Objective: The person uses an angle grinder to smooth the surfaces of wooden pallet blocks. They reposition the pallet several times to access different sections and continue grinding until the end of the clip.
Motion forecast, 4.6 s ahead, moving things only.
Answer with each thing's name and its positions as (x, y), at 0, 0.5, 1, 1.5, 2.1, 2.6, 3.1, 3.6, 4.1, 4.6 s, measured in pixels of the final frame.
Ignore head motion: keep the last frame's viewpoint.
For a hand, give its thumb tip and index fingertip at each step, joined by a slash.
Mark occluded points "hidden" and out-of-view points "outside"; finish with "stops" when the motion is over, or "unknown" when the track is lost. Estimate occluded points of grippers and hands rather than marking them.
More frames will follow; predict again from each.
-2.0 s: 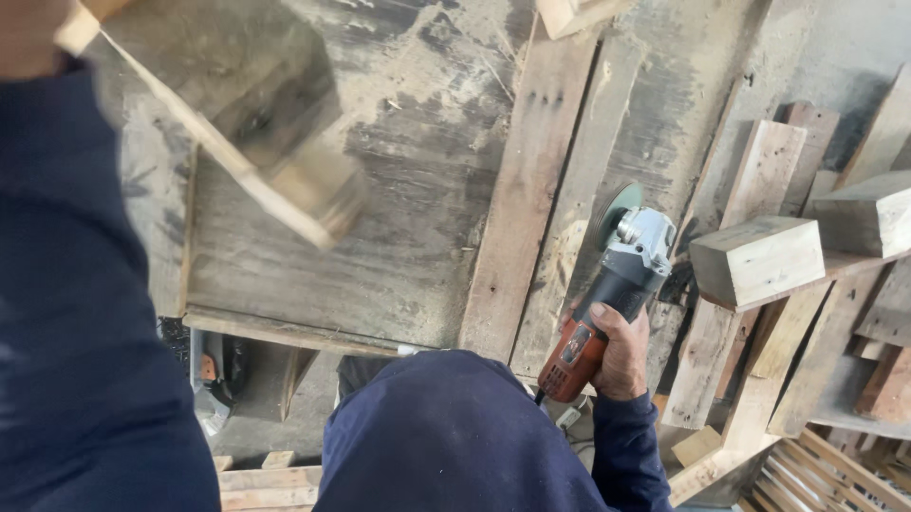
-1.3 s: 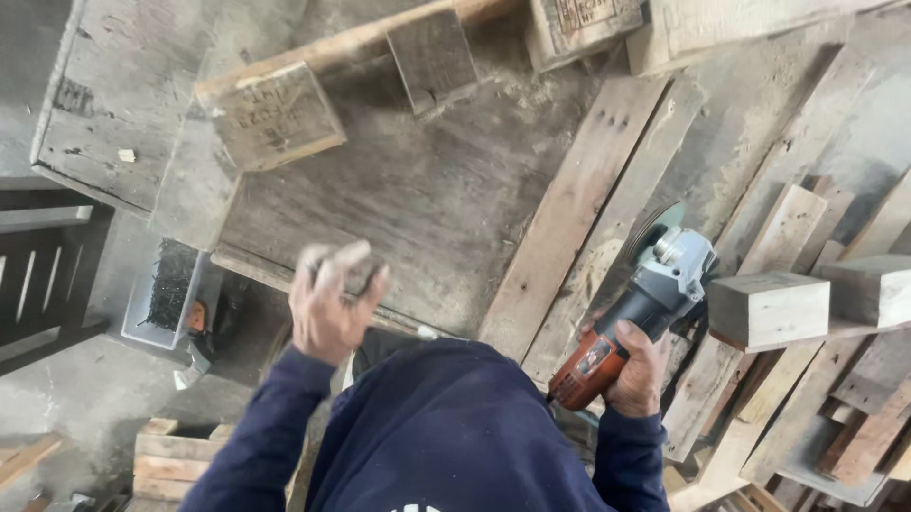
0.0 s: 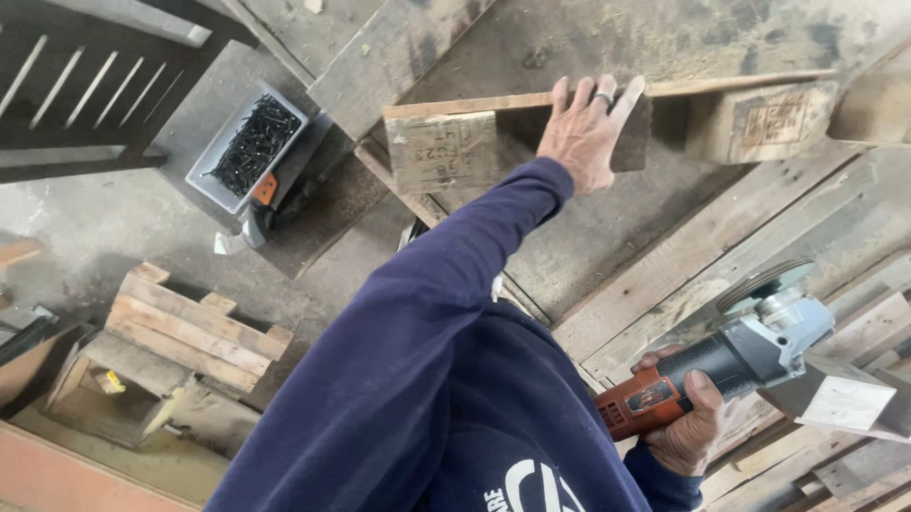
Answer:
angle grinder: (716, 364) (736, 388) (736, 390) (738, 366) (750, 395) (765, 408) (764, 412) (765, 358) (658, 307) (547, 264)
pallet plank with three stamped blocks: (621, 125) (594, 149) (541, 55) (555, 77) (522, 43) (519, 57) (520, 53) (596, 73) stops
left hand: (602, 174)/(637, 77) (575, 203)/(616, 109) (534, 111)/outside (574, 145)/(580, 8) (725, 59)/outside (707, 97)/outside (719, 101)/outside (623, 203)/(628, 157) (507, 371)/(533, 364) outside
right hand: (689, 380)/(689, 349) (708, 402)/(697, 372) (717, 399)/(704, 367) (714, 377)/(709, 351) (736, 404)/(722, 376) (752, 418)/(747, 385) (742, 425)/(744, 389) (754, 376)/(739, 337) (642, 331)/(641, 293) (528, 299)/(539, 265)

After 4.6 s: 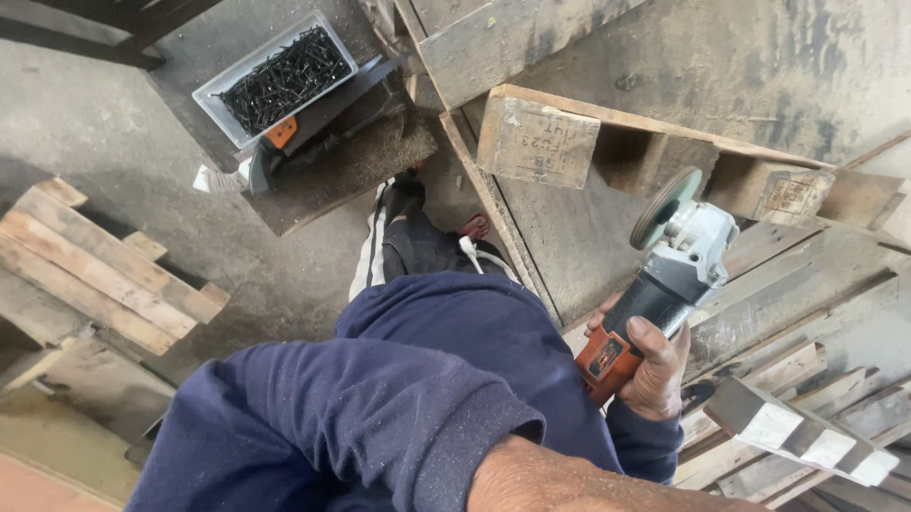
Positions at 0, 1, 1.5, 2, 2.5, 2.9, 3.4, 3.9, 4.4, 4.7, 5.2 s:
angle grinder: (655, 296) (698, 299) (674, 270) (598, 209) (567, 196) (563, 164) (556, 154) (564, 149) (570, 167) (573, 159) (569, 159)
left hand: outside outside (711, 430)/(661, 378) (636, 229)/(628, 217) (595, 201)/(592, 196) (591, 165)/(586, 165) (582, 158)/(582, 159) (591, 152)/(593, 157) (599, 166)/(597, 167) (600, 160)/(598, 167) (595, 158)/(595, 160)
right hand: (638, 324)/(631, 293) (688, 332)/(662, 308) (655, 302)/(639, 283) (576, 256)/(607, 200) (559, 262)/(584, 192) (554, 229)/(583, 159) (551, 226)/(581, 164) (558, 214)/(587, 156) (553, 228)/(598, 153) (562, 219)/(596, 164) (562, 224)/(596, 154)

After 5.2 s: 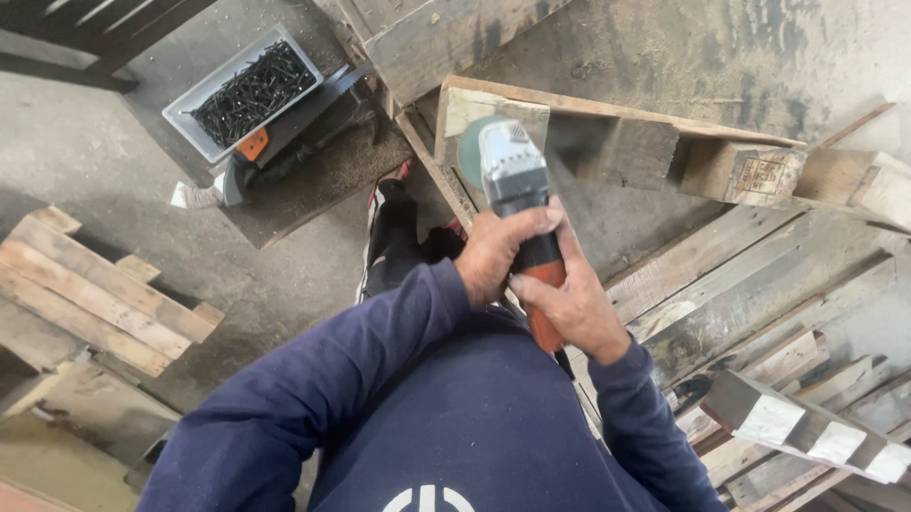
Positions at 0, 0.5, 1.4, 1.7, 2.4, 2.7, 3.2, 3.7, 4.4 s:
angle grinder: (522, 210) (499, 212) (511, 242) (535, 247) (486, 234) (526, 238) (570, 252) (506, 240) (530, 246)
left hand: (547, 214)/(551, 209) (525, 215)/(530, 207) (535, 245)/(538, 230) (558, 257)/(561, 244) (507, 239)/(514, 227) (549, 245)/(552, 233) (593, 263)/(592, 257) (530, 247)/(533, 235) (554, 254)/(554, 242)
right hand: (515, 282)/(553, 200) (503, 286)/(535, 195) (510, 309)/(545, 220) (527, 315)/(566, 234) (487, 307)/(523, 217) (517, 308)/(561, 220) (549, 317)/(601, 242) (509, 316)/(541, 225) (525, 316)/(564, 234)

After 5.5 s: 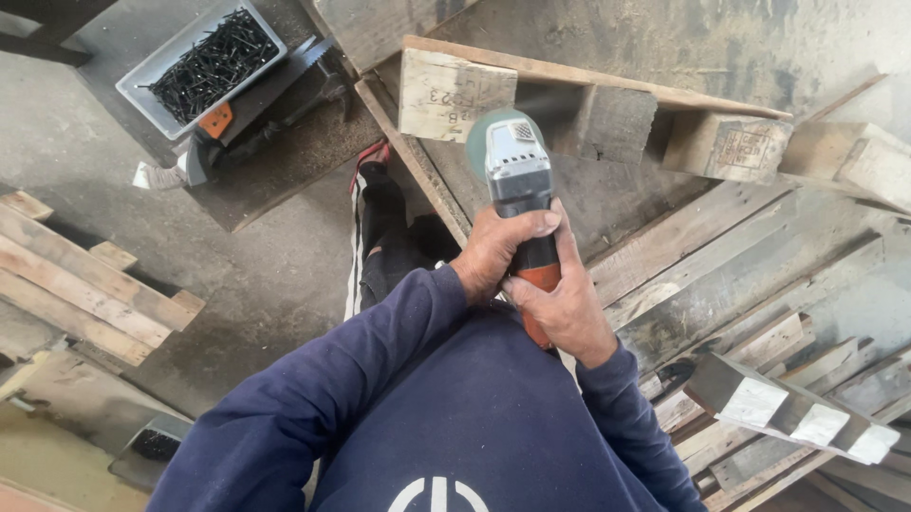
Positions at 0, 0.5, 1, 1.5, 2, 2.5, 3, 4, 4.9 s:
angle grinder: (522, 209) (499, 216) (498, 193) (489, 200) (501, 179) (511, 173) (515, 173) (531, 161) (551, 192)
left hand: (546, 220)/(548, 210) (523, 212)/(526, 205) (525, 208)/(527, 205) (515, 191)/(520, 188) (528, 184)/(530, 183) (536, 184)/(537, 184) (541, 180)/(540, 179) (562, 171)/(562, 172) (582, 187)/(579, 186)
right hand: (508, 284)/(557, 201) (491, 280)/(525, 191) (495, 275)/(532, 203) (481, 263)/(516, 175) (494, 252)/(534, 179) (500, 253)/(541, 185) (499, 244)/(547, 166) (519, 238)/(564, 166) (531, 254)/(579, 181)

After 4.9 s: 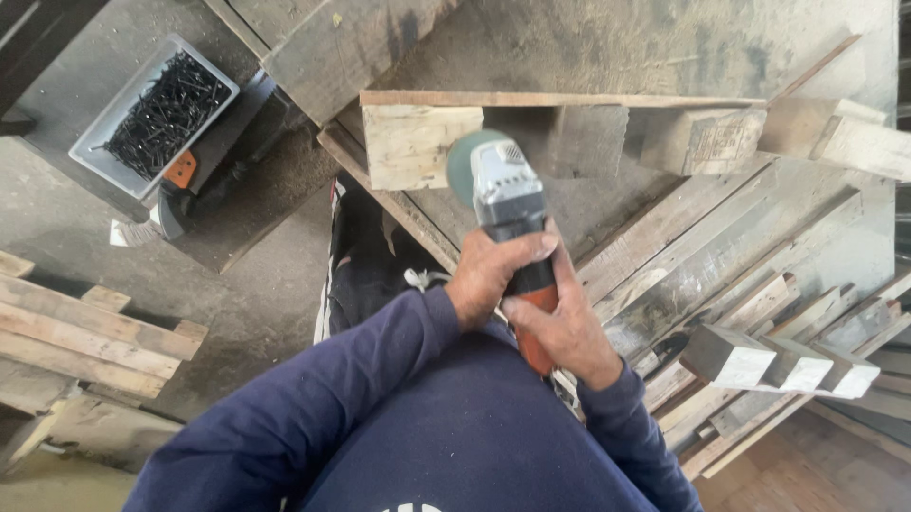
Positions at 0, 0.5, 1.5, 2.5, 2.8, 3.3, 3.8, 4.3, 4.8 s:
angle grinder: (515, 232) (512, 209) (477, 230) (468, 235) (487, 239) (517, 264) (508, 258) (505, 230) (480, 209)
left hand: (543, 230)/(543, 221) (540, 231)/(542, 224) (501, 239)/(507, 226) (492, 245)/(498, 230) (511, 249)/(518, 238) (544, 275)/(540, 260) (536, 262)/(537, 250) (534, 242)/(533, 232) (506, 221)/(511, 214)
right hand: (503, 298)/(543, 212) (510, 292)/(547, 212) (481, 306)/(518, 209) (477, 313)/(506, 216) (486, 315)/(525, 222) (508, 333)/(549, 250) (495, 325)/(533, 235) (494, 302)/(539, 222) (476, 290)/(517, 206)

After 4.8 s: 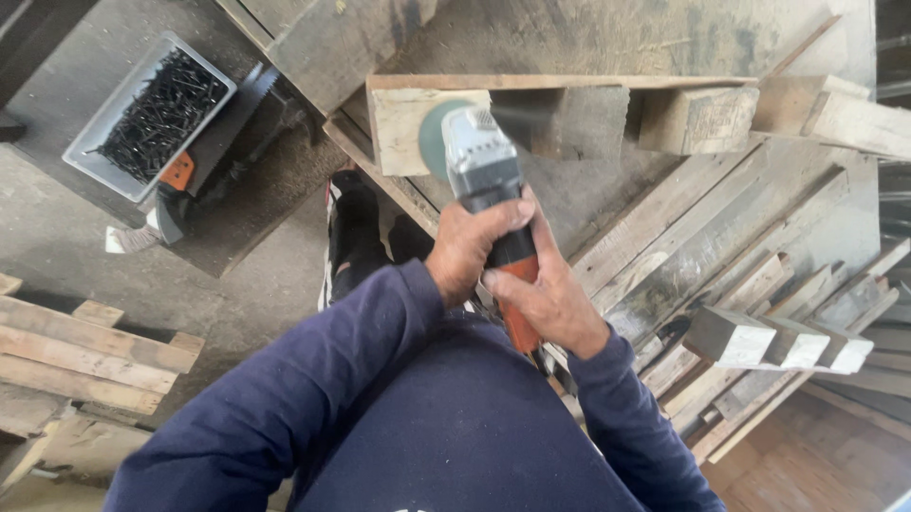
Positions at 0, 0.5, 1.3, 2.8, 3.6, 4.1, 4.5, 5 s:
angle grinder: (494, 201) (500, 224) (423, 180) (533, 193) (440, 233) (489, 219) (503, 193) (440, 179)
left hand: (522, 211)/(525, 204) (528, 229)/(529, 217) (443, 187)/(452, 169) (556, 204)/(559, 197) (463, 240)/(470, 224) (513, 223)/(513, 209) (529, 197)/(531, 182) (467, 182)/(471, 165)
right hand: (494, 282)/(529, 197) (493, 296)/(529, 201) (436, 269)/(460, 158) (517, 269)/(567, 181) (459, 313)/(475, 211) (491, 289)/(521, 194) (502, 267)/(531, 169) (463, 259)/(478, 153)

